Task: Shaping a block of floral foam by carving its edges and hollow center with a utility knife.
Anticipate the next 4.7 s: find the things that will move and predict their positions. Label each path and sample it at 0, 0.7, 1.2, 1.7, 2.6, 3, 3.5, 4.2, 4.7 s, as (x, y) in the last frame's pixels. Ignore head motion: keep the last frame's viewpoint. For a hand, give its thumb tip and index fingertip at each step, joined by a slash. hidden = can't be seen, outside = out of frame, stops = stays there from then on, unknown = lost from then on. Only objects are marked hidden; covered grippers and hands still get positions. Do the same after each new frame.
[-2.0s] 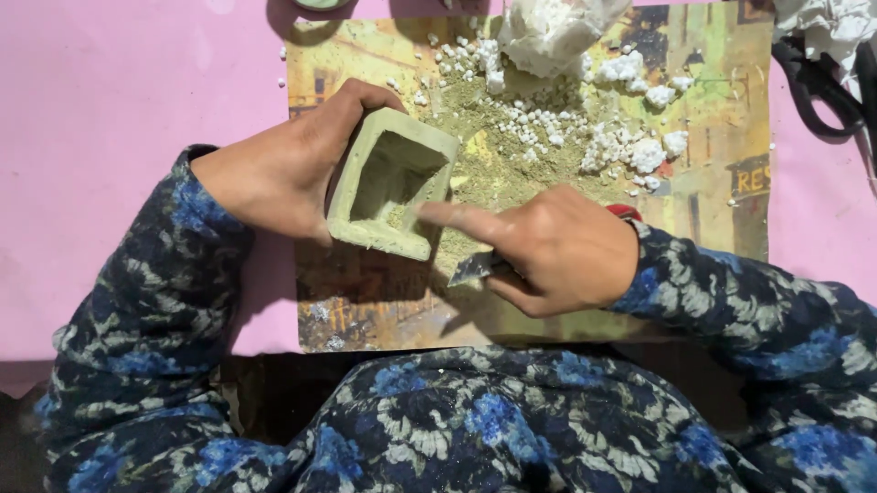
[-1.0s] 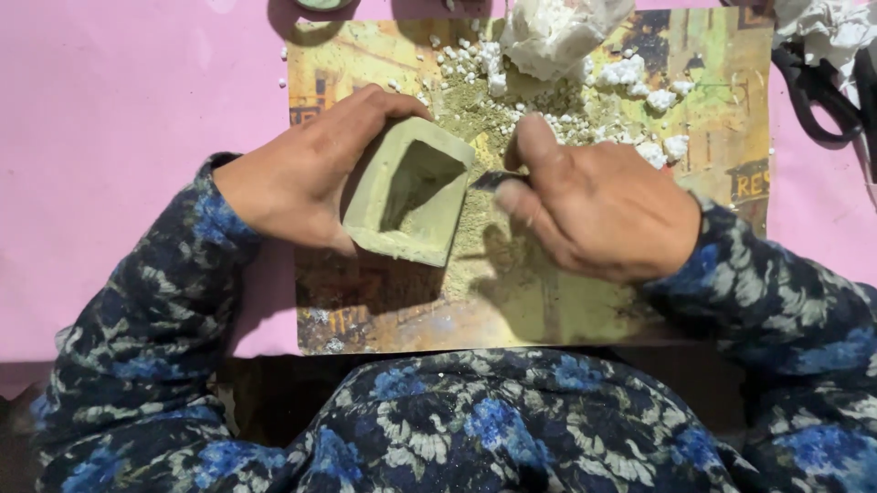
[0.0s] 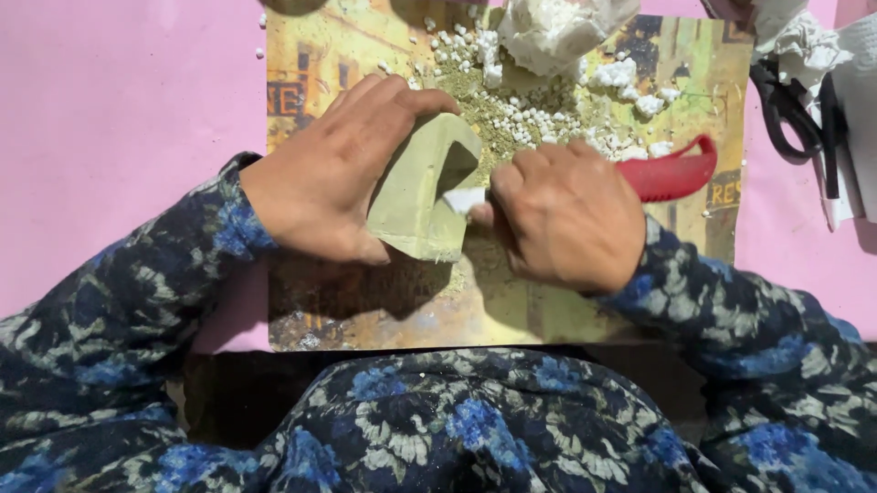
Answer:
red utility knife: (639, 179) (626, 175) (611, 149) (620, 161) (624, 158) (619, 155) (613, 155) (613, 142) (623, 147)
left hand: (393, 245)/(442, 103) (403, 247)/(449, 99) (407, 238)/(452, 95) (401, 239)/(447, 95) (410, 241)/(449, 99) stops
right hand: (476, 210)/(524, 200) (459, 214)/(503, 201) (453, 184)/(493, 170) (460, 212)/(502, 196) (461, 199)/(510, 203) (461, 197)/(513, 203) (454, 206)/(503, 210) (457, 178)/(506, 192) (461, 183)/(511, 188)

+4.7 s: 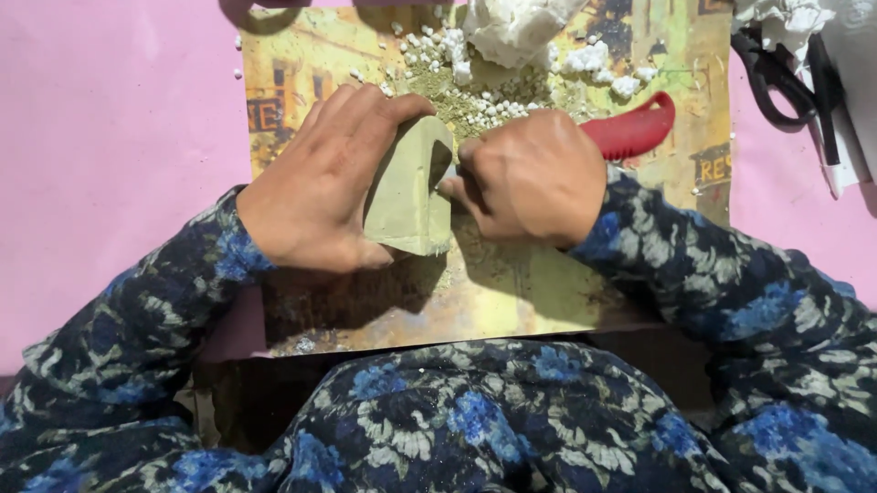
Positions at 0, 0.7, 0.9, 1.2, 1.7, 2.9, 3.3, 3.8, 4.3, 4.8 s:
hollow green floral foam block: (408, 186) (410, 184) (409, 183) (406, 185) (411, 123) (398, 107) (400, 121) (416, 125) (412, 120) (408, 115)
red utility knife: (607, 137) (613, 147) (613, 149) (609, 153) (725, 146) (520, 155) (515, 147) (640, 201) (517, 196) (537, 105)
left hand: (400, 248)/(422, 107) (397, 244)/(421, 105) (389, 246)/(421, 105) (402, 248)/(418, 106) (418, 204)/(447, 142) (416, 173)/(349, 27) (416, 179)/(321, 27) (403, 178)/(377, 81) (381, 170)/(367, 49) (389, 187)/(363, 36)
right hand: (448, 183)/(498, 185) (452, 191)/(509, 206) (446, 189)/(503, 204) (443, 184)/(496, 195) (512, 177)/(547, 184) (516, 177)/(545, 150) (516, 155)/(544, 159) (463, 226)/(458, 164) (510, 232)/(520, 206) (552, 101)/(575, 124)

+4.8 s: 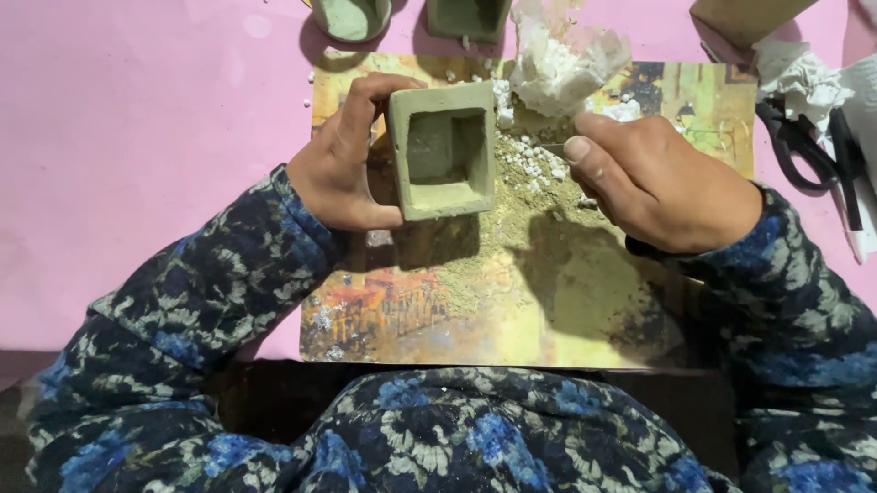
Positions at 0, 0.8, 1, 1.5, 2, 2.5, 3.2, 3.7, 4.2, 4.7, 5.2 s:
hollow green floral foam block: (443, 151) (419, 144) (421, 168) (453, 171) (460, 174) (420, 144) (427, 145) (433, 147) stops
red utility knife: (559, 148) (534, 175) (537, 167) (543, 155) (498, 207) (464, 181) (458, 195) (466, 191) (457, 205) (458, 219) (461, 186)
left hand: (419, 213)/(409, 83) (393, 220)/(426, 58) (397, 232)/(424, 79) (423, 222)/(413, 134) (476, 236)/(426, 157) (428, 213)/(422, 169) (435, 209)/(428, 161) (433, 227)/(437, 168) (434, 221)/(440, 166) (442, 219)/(444, 164) (444, 213)/(437, 155)
right hand: (573, 145)/(594, 166) (544, 168)/(576, 185) (549, 161)/(579, 179) (558, 150)/(583, 184) (511, 195)/(539, 225) (473, 170)/(499, 201) (466, 185)/(491, 223) (479, 181)/(503, 227) (460, 196)/(485, 226) (461, 204)/(487, 238) (470, 175)/(492, 210)

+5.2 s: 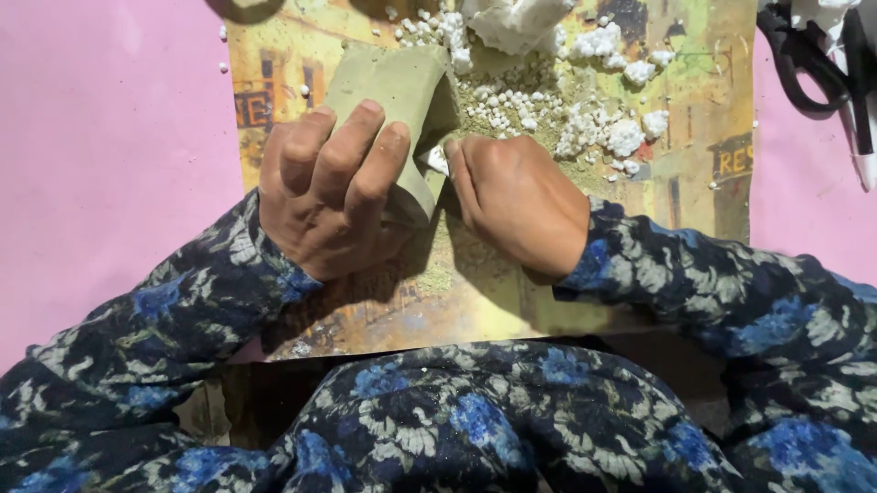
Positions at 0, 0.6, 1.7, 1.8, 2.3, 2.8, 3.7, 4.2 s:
red utility knife: (436, 159) (439, 192) (443, 200) (443, 201) (449, 163) (434, 187) (431, 190) (429, 163)
left hand: (419, 192)/(400, 128) (400, 188)/(404, 131) (402, 193)/(404, 135) (408, 198)/(406, 134) (427, 184)/(374, 122) (408, 192)/(379, 133) (392, 156)/(353, 105) (421, 154)/(348, 99)
right hand: (445, 146)/(473, 183) (442, 184)/(472, 216) (441, 185)/(473, 218) (442, 185)/(474, 218) (461, 155)/(494, 198) (439, 178)/(480, 218) (465, 225)/(475, 216) (445, 177)/(484, 209)

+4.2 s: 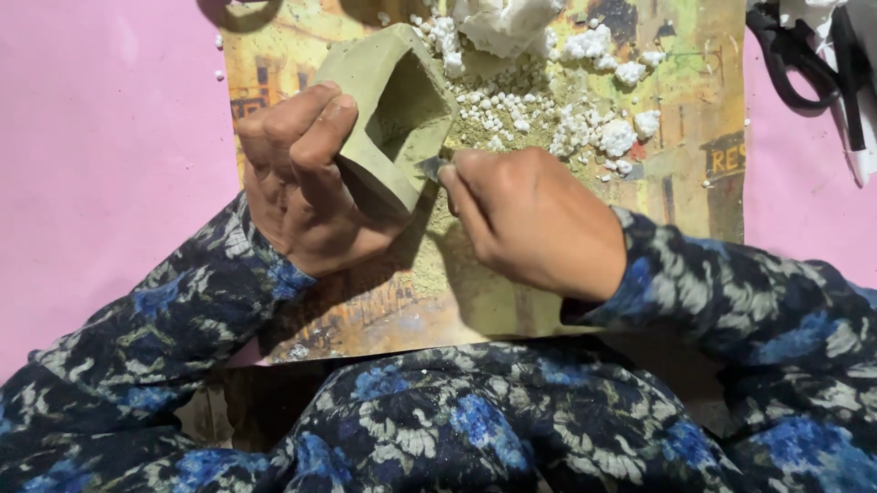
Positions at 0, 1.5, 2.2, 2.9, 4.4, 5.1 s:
red utility knife: (430, 167) (552, 294) (423, 191) (552, 270) (515, 285) (534, 290)
left hand: (422, 159)/(351, 104) (413, 183)/(368, 118) (413, 183)/(368, 116) (406, 184)/(363, 118) (400, 172)/(361, 112) (400, 159)/(358, 111)
right hand: (446, 181)/(485, 213) (435, 188)/(481, 225) (432, 204)/(467, 212) (449, 152)/(491, 193) (431, 169)/(457, 214) (445, 164)/(478, 201)

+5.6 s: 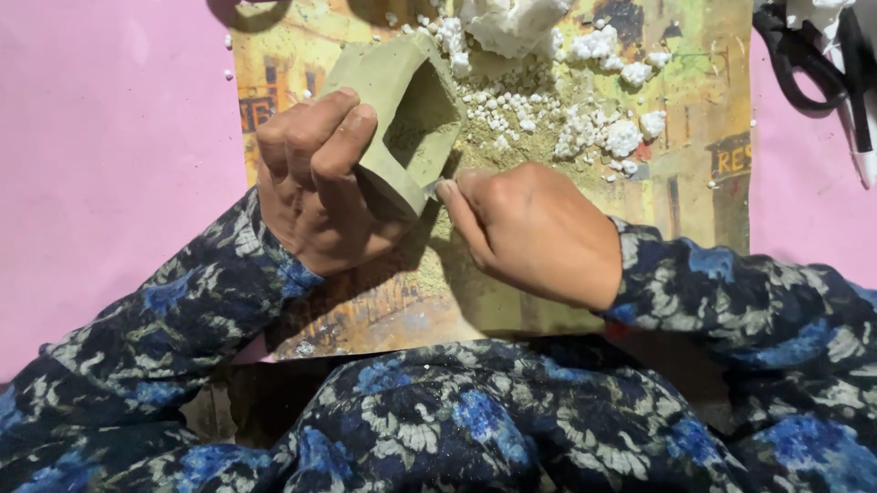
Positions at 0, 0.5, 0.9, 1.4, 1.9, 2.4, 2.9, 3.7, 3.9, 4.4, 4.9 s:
hollow green floral foam block: (393, 123) (393, 129) (393, 121) (391, 121) (391, 119) (389, 141) (399, 153) (401, 148) (400, 151) (410, 163) (414, 162)
red utility knife: (432, 190) (451, 166) (436, 185) (447, 150) (451, 159) (462, 153) (463, 169) (467, 155) (475, 141) (480, 181) (684, 165)
left hand: (427, 177)/(366, 112) (413, 185)/(363, 125) (399, 173)/(362, 109) (426, 182)/(347, 101) (413, 192)/(337, 100) (429, 187)/(331, 127) (446, 196)/(331, 129) (438, 197)/(323, 122) (448, 190)/(327, 128) (423, 221)/(382, 169) (455, 236)/(397, 173)
right hand: (440, 194)/(481, 219) (456, 169)/(497, 201) (446, 197)/(485, 207) (457, 159)/(488, 179) (460, 169)/(487, 185) (471, 168)/(501, 183) (476, 180)/(495, 197) (477, 169)/(494, 179) (489, 151)/(522, 179) (493, 184)/(534, 204) (487, 186)/(541, 201)

